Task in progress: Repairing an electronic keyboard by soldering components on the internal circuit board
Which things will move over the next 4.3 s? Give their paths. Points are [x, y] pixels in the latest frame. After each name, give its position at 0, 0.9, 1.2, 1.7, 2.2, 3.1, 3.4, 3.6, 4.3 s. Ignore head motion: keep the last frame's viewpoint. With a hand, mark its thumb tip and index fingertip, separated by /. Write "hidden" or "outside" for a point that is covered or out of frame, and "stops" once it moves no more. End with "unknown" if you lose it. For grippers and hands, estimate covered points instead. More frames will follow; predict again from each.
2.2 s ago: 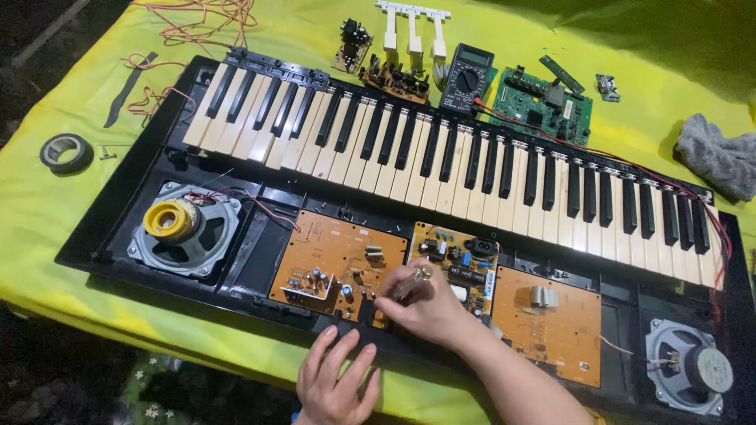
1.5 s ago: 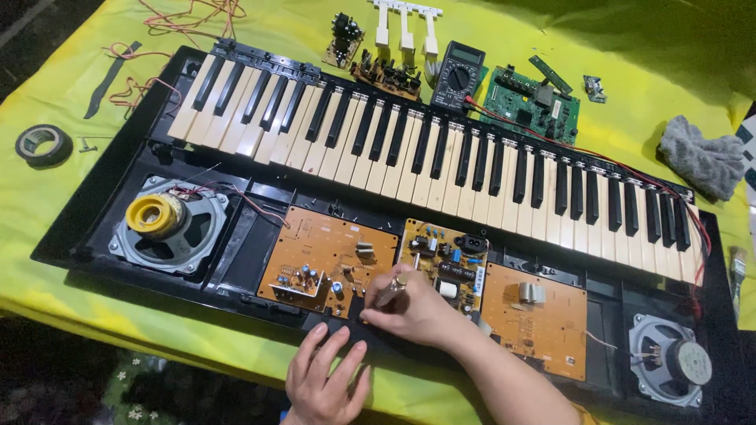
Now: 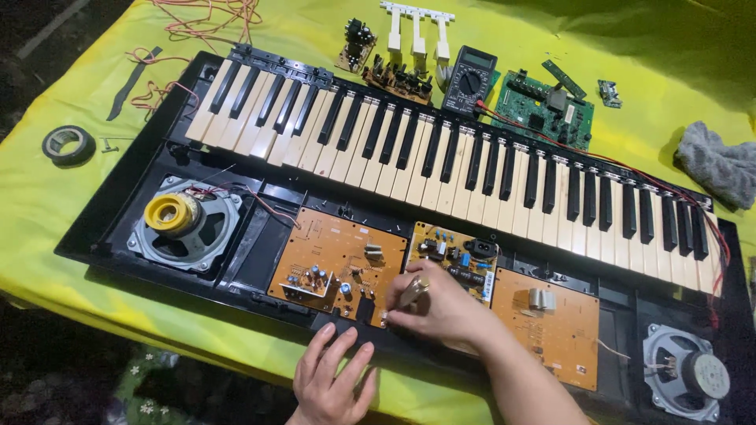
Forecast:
clear-handled tester screwdriver with brass cap: [409, 294] [363, 317] [363, 324] [366, 327] [363, 328] [355, 322] [332, 304] [300, 287] [286, 285]
right hand: [384, 320]/[390, 312] [333, 330]/[331, 318] [332, 328]/[329, 320] [341, 320]/[330, 322] [329, 326]/[326, 319] [326, 325]/[323, 311] [308, 312]/[304, 304] [306, 295]/[294, 297] [298, 295]/[294, 297]

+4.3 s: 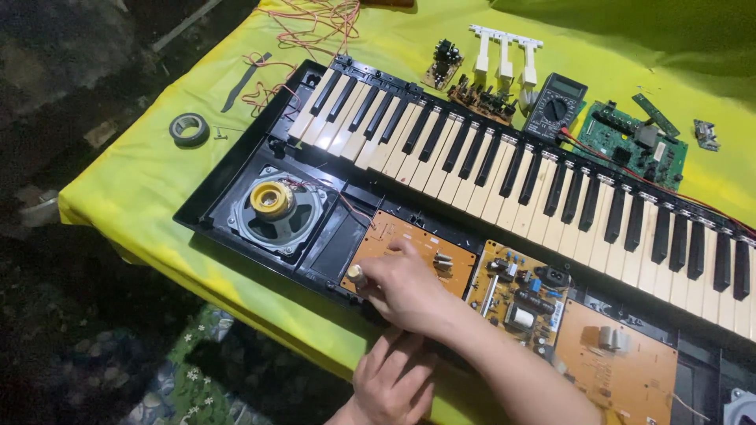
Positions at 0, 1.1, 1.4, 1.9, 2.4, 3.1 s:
clear-handled tester screwdriver with brass cap: [358, 279] [364, 291] [370, 292] [373, 301] [366, 275] [363, 290]

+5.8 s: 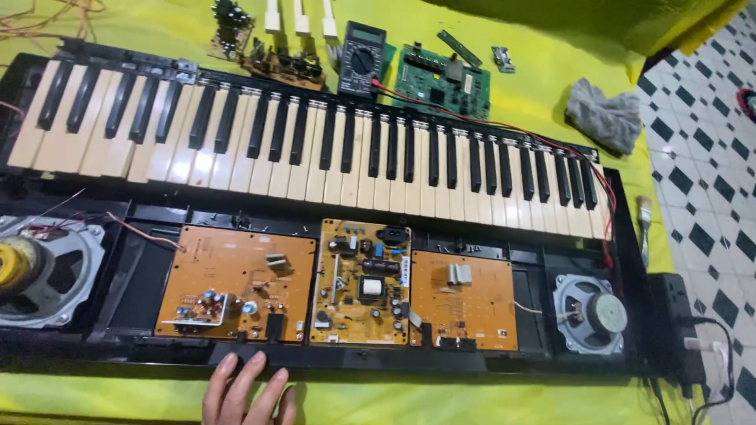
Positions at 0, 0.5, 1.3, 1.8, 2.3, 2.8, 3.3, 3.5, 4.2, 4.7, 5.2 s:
clear-handled tester screwdriver with brass cap: hidden hidden hidden [384, 209] [383, 215] [383, 224] [376, 233] [378, 234] [380, 231] [389, 227] [392, 224]

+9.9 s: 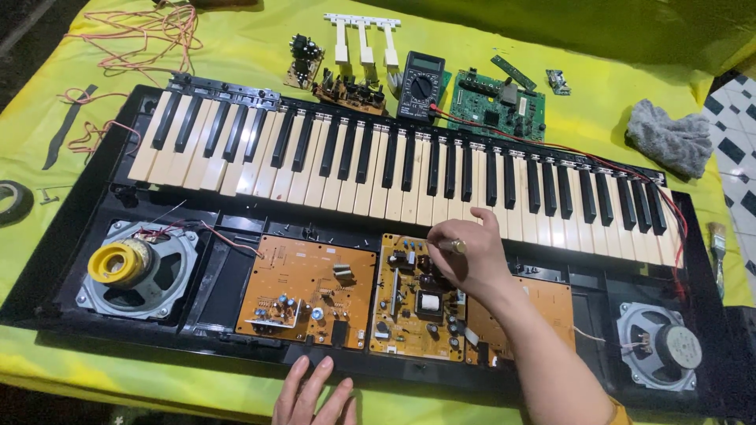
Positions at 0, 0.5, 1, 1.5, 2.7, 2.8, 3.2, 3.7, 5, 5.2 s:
clear-handled tester screwdriver with brass cap: [449, 246] [448, 250] [444, 252] [443, 254] [441, 271] [441, 270] [440, 259] [441, 256] [426, 267] [425, 261]
right hand: [428, 244]/[432, 246] [424, 248]/[427, 247] [418, 257]/[425, 257] [418, 259]/[423, 257] [423, 271]/[425, 275] [421, 272]/[424, 275] [422, 256]/[421, 255] [421, 256]/[419, 247] [414, 262]/[406, 241] [411, 258]/[406, 235]

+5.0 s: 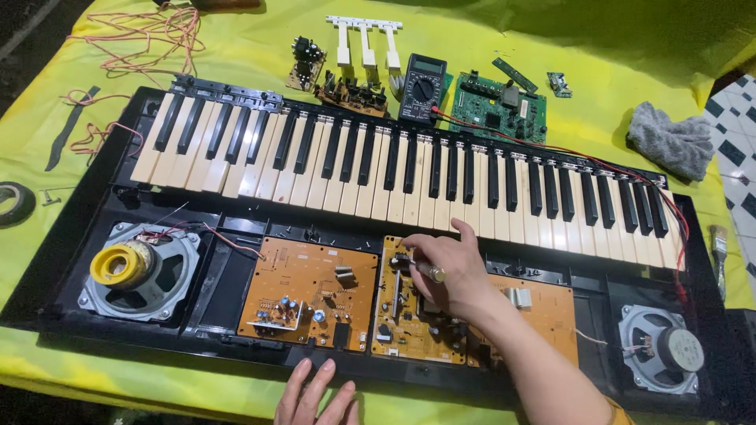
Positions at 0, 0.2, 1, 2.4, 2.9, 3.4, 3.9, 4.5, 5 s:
clear-handled tester screwdriver with brass cap: [426, 269] [426, 263] [429, 258] [430, 255] [433, 254] [431, 267] [423, 271] [418, 271] [422, 281]
right hand: [414, 264]/[406, 243] [411, 260]/[406, 237] [408, 263]/[411, 256] [410, 268]/[408, 252] [415, 270]/[413, 259] [411, 274]/[408, 267] [411, 275]/[410, 277] [411, 279]/[406, 276] [402, 289]/[406, 281]

